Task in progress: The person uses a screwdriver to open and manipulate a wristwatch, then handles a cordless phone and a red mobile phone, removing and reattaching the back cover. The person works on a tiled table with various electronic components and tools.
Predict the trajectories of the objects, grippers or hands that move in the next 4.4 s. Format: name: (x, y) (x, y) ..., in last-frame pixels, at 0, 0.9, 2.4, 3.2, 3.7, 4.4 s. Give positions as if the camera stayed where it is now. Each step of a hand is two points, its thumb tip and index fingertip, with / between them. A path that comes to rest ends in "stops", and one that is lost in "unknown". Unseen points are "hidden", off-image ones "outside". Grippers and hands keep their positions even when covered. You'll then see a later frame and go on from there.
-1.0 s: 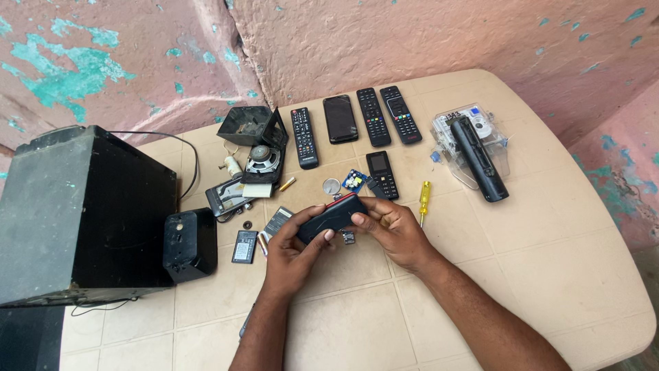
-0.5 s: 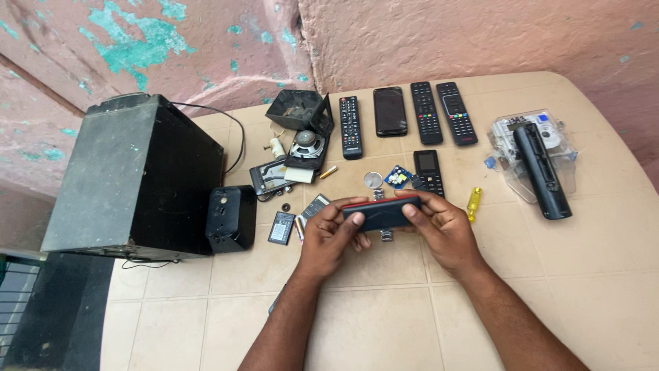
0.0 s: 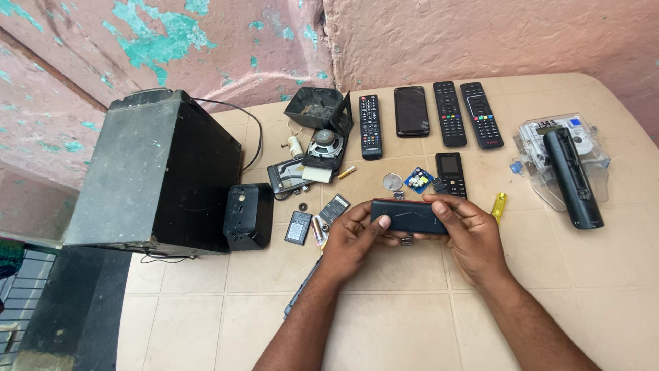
red and black mobile phone: (409, 216) (406, 222) (461, 183) (350, 156) (334, 116) (342, 124)
opened small black speaker with exposed driver: (322, 130) (322, 130) (355, 177) (340, 223) (340, 223) (344, 215)
left hand: (385, 218)/(393, 204) (370, 209)/(388, 206) (362, 200)/(350, 183) (344, 176)/(346, 172) (329, 119)/(334, 135) (340, 149)/(335, 151)
right hand: (440, 204)/(425, 199) (435, 220)/(419, 223) (481, 192)/(465, 179) (365, 188)/(359, 167) (378, 195)/(377, 170) (381, 212)/(379, 197)

